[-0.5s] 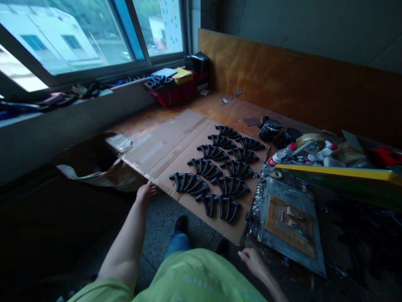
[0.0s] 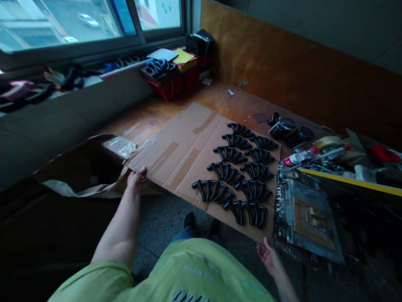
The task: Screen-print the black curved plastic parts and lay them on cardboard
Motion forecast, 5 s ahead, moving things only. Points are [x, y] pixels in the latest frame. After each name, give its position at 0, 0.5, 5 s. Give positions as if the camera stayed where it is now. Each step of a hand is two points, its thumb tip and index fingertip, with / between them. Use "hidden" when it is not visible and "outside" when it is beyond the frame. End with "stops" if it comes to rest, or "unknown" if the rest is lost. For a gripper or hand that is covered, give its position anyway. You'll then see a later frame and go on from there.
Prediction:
large cardboard sheet: [204, 168] [187, 158] [211, 159]
left hand: [146, 169]/[143, 171] [116, 169]/[108, 170] unknown
right hand: [262, 237]/[262, 243] [250, 227]/[253, 231] [247, 189]/[250, 182]

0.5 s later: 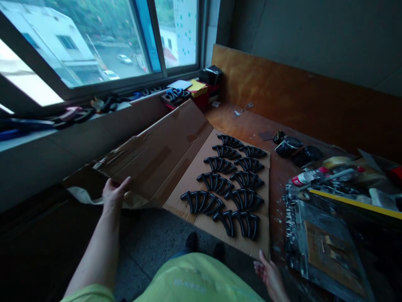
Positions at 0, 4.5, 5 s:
large cardboard sheet: [195, 172] [201, 169] [204, 170]
right hand: [257, 251]/[260, 258] [254, 208]/[257, 201] [268, 224]/[267, 215]

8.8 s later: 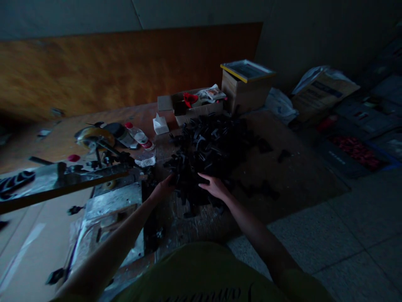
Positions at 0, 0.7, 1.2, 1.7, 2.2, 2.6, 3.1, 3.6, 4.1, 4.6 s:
yellow-edged printing screen: [63, 185] [63, 185] [63, 185] [63, 185] [63, 185] [63, 185] outside [61, 249] [92, 237] [93, 236]
small squeegee: hidden hidden hidden hidden hidden hidden hidden [43, 218] [59, 228] [65, 227]
black curved plastic part: hidden hidden hidden hidden hidden [103, 221] [91, 236] hidden hidden hidden
heap of black plastic parts: [207, 155] [209, 161] [206, 160] [189, 171] [172, 174] [107, 211] stops
right hand: [199, 185]/[198, 172] [236, 187]/[236, 182] [206, 197]/[211, 187] [208, 194]/[208, 188] [181, 171]/[176, 169] [128, 211]/[127, 204] [98, 235]/[97, 230] unknown

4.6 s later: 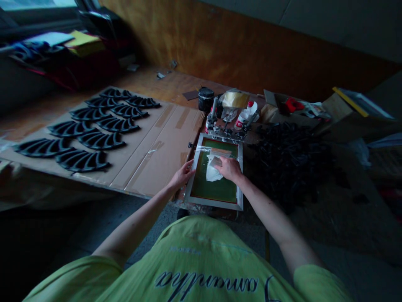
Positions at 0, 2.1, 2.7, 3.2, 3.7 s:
yellow-edged printing screen: [217, 172] [243, 120] [243, 120] [220, 174] [216, 173]
small squeegee: [219, 157] hidden hidden [222, 149] [222, 173]
left hand: [195, 170]/[192, 161] [195, 166]/[194, 174] [188, 137]/[189, 141] [193, 166]/[195, 163] [195, 176]/[192, 169]
right hand: [217, 166]/[219, 164] [238, 176]/[233, 173] [224, 174]/[218, 171] [243, 157]/[243, 152] [224, 176]/[219, 176]

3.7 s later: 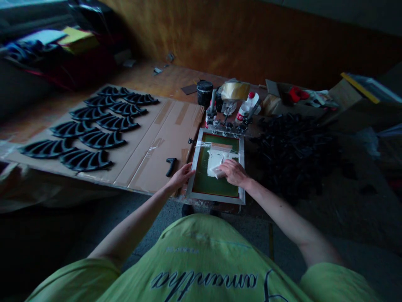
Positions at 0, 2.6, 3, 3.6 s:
yellow-edged printing screen: [217, 168] [247, 112] [221, 168] [219, 167]
small squeegee: [223, 168] hidden [223, 143] [227, 166]
left hand: [196, 171]/[194, 165] [178, 104]/[192, 108] unknown
right hand: [225, 171]/[221, 171] [223, 170]/[215, 166] [241, 147]/[243, 139] [225, 171]/[222, 173]

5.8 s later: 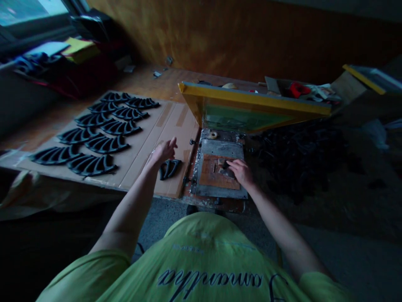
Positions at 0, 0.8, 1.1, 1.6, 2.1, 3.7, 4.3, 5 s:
yellow-edged printing screen: [245, 111] [220, 168] [220, 167] [220, 168] [233, 147] [248, 110] [227, 163] [220, 167]
small squeegee: hidden [225, 147] [225, 164] [225, 171] [230, 123] [230, 123] [230, 123] [226, 169]
black curved plastic part: [227, 165] hidden hidden hidden [151, 170] stops
right hand: [231, 167]/[228, 163] [231, 150]/[232, 139] [227, 169]/[223, 170] [224, 172]/[220, 171] [249, 145]/[250, 147] [236, 161]/[239, 159] [248, 154]/[246, 153] [227, 173]/[222, 174]

